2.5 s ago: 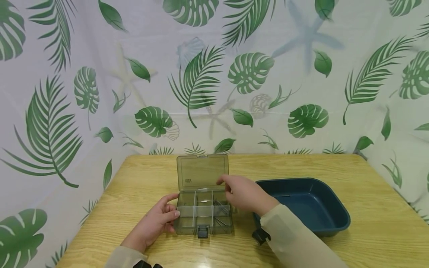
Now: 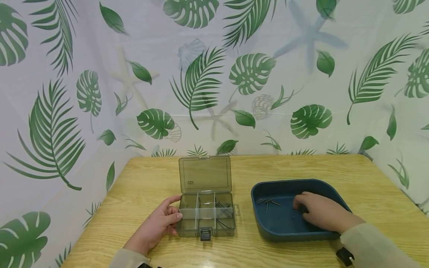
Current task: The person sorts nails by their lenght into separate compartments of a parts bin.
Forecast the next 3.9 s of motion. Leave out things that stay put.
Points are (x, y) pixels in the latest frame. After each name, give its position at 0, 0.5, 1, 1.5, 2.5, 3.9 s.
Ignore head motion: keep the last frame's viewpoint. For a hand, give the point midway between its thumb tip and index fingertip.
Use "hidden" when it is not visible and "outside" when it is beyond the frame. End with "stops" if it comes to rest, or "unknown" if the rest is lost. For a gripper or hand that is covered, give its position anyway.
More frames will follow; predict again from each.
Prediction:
metal nail: (299, 211) (296, 212) (271, 201) (237, 203) (205, 215) (207, 222)
right hand: (297, 206) (296, 206) (272, 196) (240, 198) (213, 206) (257, 197)

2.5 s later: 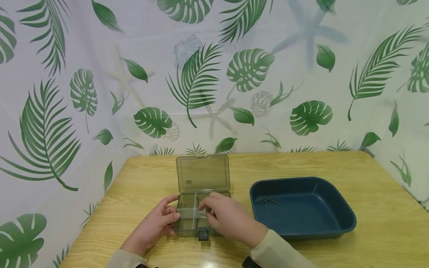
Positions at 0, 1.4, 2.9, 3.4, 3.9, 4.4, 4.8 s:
metal nail: hidden hidden (278, 213) (277, 211) (273, 203) (260, 201) (244, 200)
right hand: (210, 206) (256, 196) (277, 206) (277, 205) (272, 199) (260, 196) (246, 194)

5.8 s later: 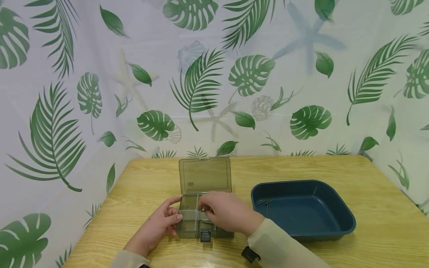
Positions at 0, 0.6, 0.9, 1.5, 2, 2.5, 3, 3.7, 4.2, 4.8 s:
metal nail: (203, 211) (207, 220) (207, 220) hidden hidden hidden hidden hidden hidden hidden
metal nail: hidden hidden hidden hidden hidden hidden (282, 212) (282, 208) (266, 201) (240, 199)
right hand: (210, 203) (217, 204) (232, 202) (263, 198) (269, 202) (274, 204) (281, 207) (282, 202) (266, 196) (242, 192)

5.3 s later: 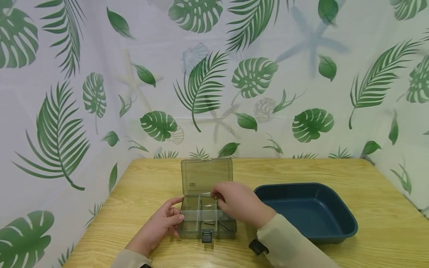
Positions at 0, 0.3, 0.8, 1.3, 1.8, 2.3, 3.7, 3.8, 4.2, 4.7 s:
metal nail: (215, 198) (205, 199) (210, 207) (210, 207) (210, 207) (210, 207) hidden hidden hidden hidden
metal nail: (280, 218) (280, 218) (280, 218) (280, 218) (280, 218) (280, 218) (267, 200) (262, 199) (240, 199) (215, 198)
right hand: (221, 192) (212, 192) (218, 193) (249, 197) (273, 204) (276, 212) (267, 195) (263, 194) (243, 194) (221, 192)

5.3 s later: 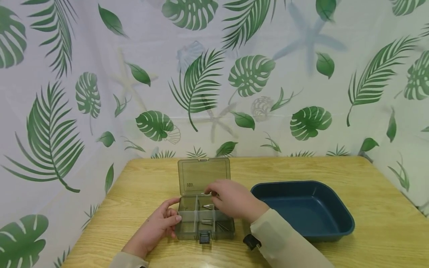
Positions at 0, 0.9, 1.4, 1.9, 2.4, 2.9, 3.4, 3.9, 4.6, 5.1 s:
metal nail: (261, 202) (261, 202) (261, 202) (263, 205) (265, 207) (269, 213) (263, 197) (242, 196) (199, 208) (180, 217)
right hand: (216, 191) (244, 191) (263, 195) (265, 204) (268, 208) (271, 206) (263, 192) (245, 192) (207, 202) (188, 213)

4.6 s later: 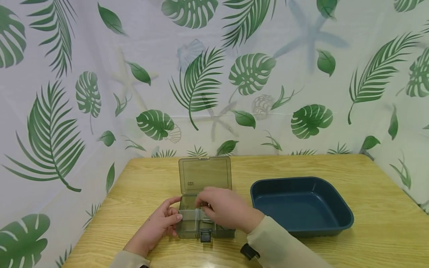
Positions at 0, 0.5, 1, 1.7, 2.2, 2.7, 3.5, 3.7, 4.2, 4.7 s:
translucent gray parts bin with hinged lid: (206, 205) (206, 205) (206, 205) (206, 205) (206, 204) (206, 208) (207, 214) stops
metal nail: (200, 207) (181, 215) hidden hidden hidden hidden hidden hidden hidden hidden
left hand: (191, 199) (192, 198) (191, 199) (188, 175) (191, 168) (189, 175) (206, 209) (211, 213) (213, 215) (215, 211)
right hand: (208, 201) (189, 212) (199, 206) (237, 168) (235, 169) (234, 175) (225, 210) (222, 215) (216, 215) (214, 210)

